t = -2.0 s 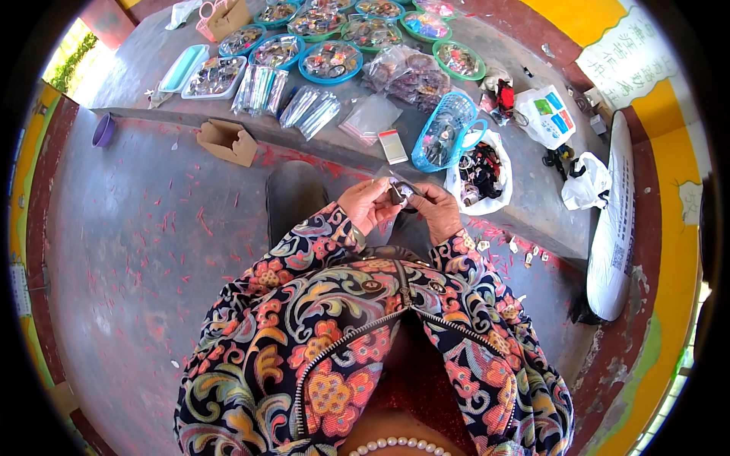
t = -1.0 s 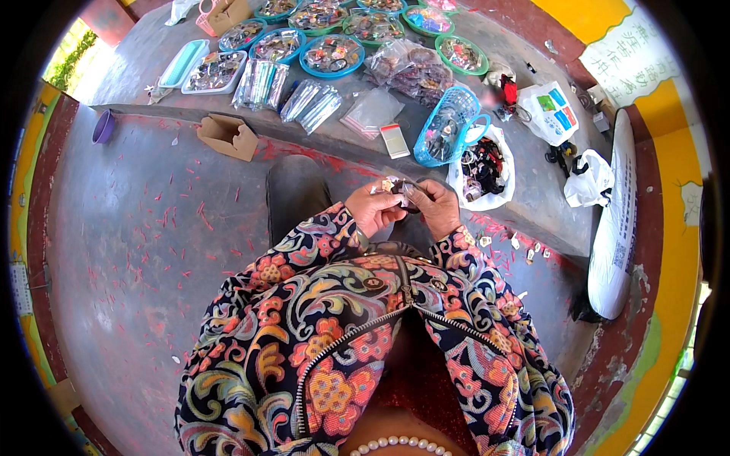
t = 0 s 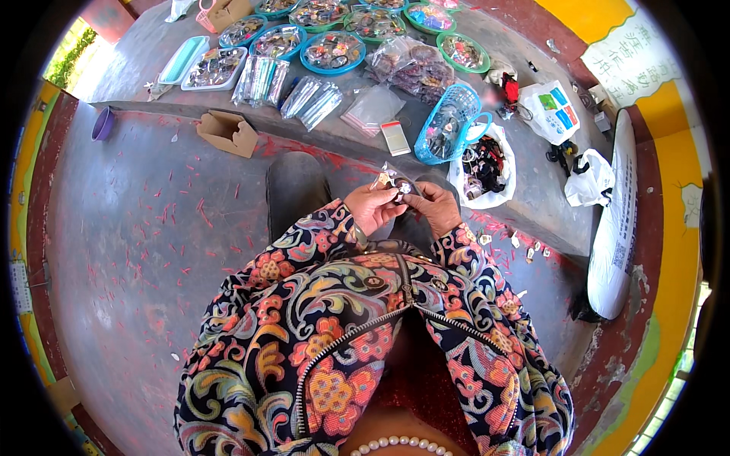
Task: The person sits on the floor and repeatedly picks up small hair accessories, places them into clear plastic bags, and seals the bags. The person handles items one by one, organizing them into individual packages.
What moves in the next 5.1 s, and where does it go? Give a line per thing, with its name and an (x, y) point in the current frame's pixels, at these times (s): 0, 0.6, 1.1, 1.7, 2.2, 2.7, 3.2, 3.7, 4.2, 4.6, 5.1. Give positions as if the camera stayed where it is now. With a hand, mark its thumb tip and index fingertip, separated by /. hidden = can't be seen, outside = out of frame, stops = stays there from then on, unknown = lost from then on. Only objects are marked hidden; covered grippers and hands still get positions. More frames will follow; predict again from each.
clear plastic bag with dark hair tie: (397, 186) (397, 186) (398, 187) (395, 189) (397, 180) (414, 189) (414, 202) (407, 192) stops
left hand: (393, 188)/(400, 186) (392, 182)/(402, 181) (401, 195)/(407, 193) (391, 185)/(399, 186) (386, 183)/(392, 180) (396, 203)/(399, 166) (409, 200)/(418, 194) (402, 183)/(410, 179) (399, 176)/(407, 179) (402, 175)/(409, 179) (398, 170)/(402, 174)
right hand: (408, 196)/(407, 191) (410, 194)/(408, 187) (406, 197)/(407, 186) (415, 191)/(413, 189) (426, 185)/(425, 182) (432, 192)/(430, 186) (431, 180)/(426, 173) (422, 184)/(421, 179) (431, 180)/(426, 178) stops

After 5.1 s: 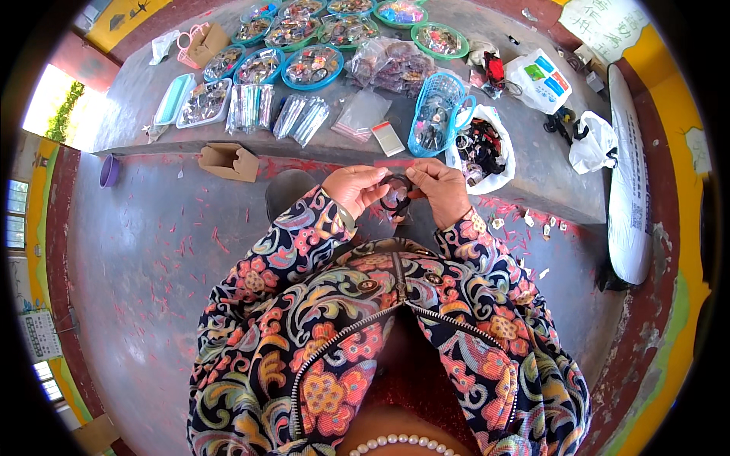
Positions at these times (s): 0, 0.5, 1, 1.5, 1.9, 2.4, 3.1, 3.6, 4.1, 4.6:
clear plastic bag with dark hair tie: (395, 193) (394, 195) (391, 195) (391, 195) (379, 192) (389, 198) hidden hidden (392, 195) hidden
left hand: (380, 169)/(386, 172) (377, 169)/(387, 172) (378, 174)/(385, 173) (375, 173)/(385, 173) (372, 174)/(381, 174) (390, 185)/(396, 179) (388, 190)/(397, 184) (386, 194)/(395, 193) (387, 190)/(393, 184) (390, 193)/(396, 190)
right hand: (414, 169)/(409, 171) (411, 174)/(406, 179) (411, 174)/(406, 174) (413, 174)/(408, 176) (416, 174)/(416, 170) (403, 181)/(402, 175) (402, 188)/(402, 181) (402, 188)/(402, 185) (406, 186)/(406, 181) (400, 187)/(401, 185)

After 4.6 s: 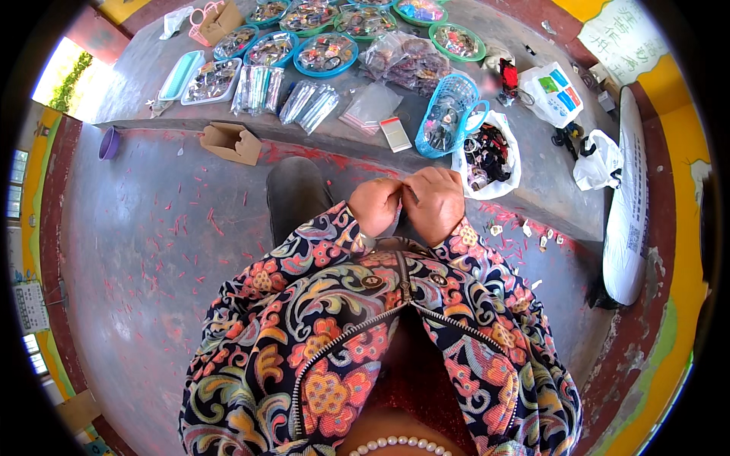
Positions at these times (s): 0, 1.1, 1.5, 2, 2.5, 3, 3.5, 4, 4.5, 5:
left hand: (399, 193)/(406, 190) (390, 182)/(400, 183) (387, 188)/(397, 187) (387, 187)/(397, 187) (383, 179)/(394, 179) (384, 176)/(395, 173) (396, 189)/(401, 184) (394, 185)/(400, 183) (388, 183)/(399, 179) (395, 185)/(402, 184)
right hand: (411, 189)/(412, 186) (510, 237)/(513, 239) (544, 242)/(543, 236) (547, 222)/(545, 217) (535, 201)/(532, 198) (415, 189)/(411, 179) (415, 188)/(412, 183) (416, 191)/(413, 183) (421, 195)/(415, 192) (422, 195)/(413, 194)

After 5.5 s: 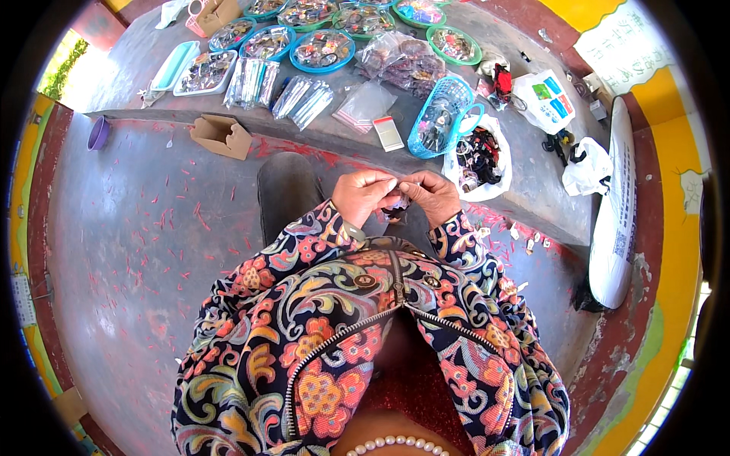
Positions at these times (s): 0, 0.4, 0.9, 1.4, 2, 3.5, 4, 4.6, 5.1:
clear plastic bag with dark hair tie: (396, 204) (394, 202) (381, 199) (408, 178) (385, 184) (393, 210) (391, 206) (395, 201) (397, 203)
left hand: (391, 181)/(396, 181) (390, 181)/(393, 184) (384, 182)/(384, 184) (379, 172)/(387, 173) (383, 187)/(385, 176) (390, 194)/(391, 192) (385, 189)/(387, 186) (387, 189)/(389, 191) (390, 194)/(393, 192)
right hand: (403, 187)/(404, 183) (408, 188)/(407, 186) (418, 182)/(416, 178) (421, 180)/(418, 175) (397, 191)/(396, 189) (400, 192)/(400, 189) (395, 193)/(394, 193) (401, 191)/(402, 190) (399, 193)/(404, 192)

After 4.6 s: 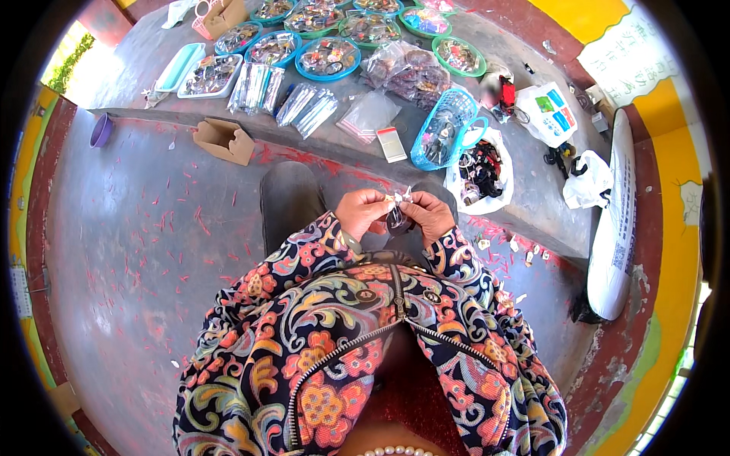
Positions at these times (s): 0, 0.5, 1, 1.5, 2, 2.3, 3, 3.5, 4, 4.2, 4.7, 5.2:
left hand: (391, 201)/(392, 203) (394, 207)/(397, 204) (391, 206)/(392, 203) (392, 208)/(394, 206) (390, 207)/(392, 203) (390, 207)/(393, 204) (392, 213)/(394, 213) (393, 223)/(393, 219) (390, 226)/(393, 221) (389, 226)/(392, 221) (394, 226)/(393, 219) (396, 226)/(392, 220)
right hand: (404, 203)/(405, 202) (402, 206)/(407, 204) (401, 207)/(401, 204) (401, 204)/(401, 201) (400, 205)/(398, 203) (411, 198)/(407, 198) (411, 200)/(408, 199) (419, 195)/(414, 199) (416, 196)/(411, 200) (411, 200)/(407, 201) (405, 204)/(403, 204) (410, 199)/(405, 204)

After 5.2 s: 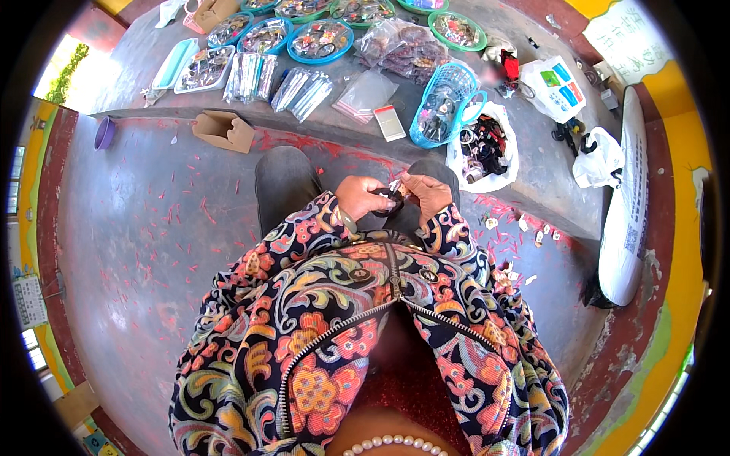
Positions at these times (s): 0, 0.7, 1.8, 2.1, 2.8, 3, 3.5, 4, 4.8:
clear plastic bag with dark hair tie: (389, 198) (388, 179) (391, 179) (392, 181) (391, 187) (391, 187) (393, 191) (387, 190) (383, 180)
left hand: (392, 204)/(389, 198) (388, 190)/(387, 183) (378, 177)/(380, 178) (378, 178)/(379, 178) (378, 176)/(382, 178) (379, 177)/(385, 177) (387, 179)/(392, 180) (383, 174)/(386, 180) (374, 164)/(378, 169)

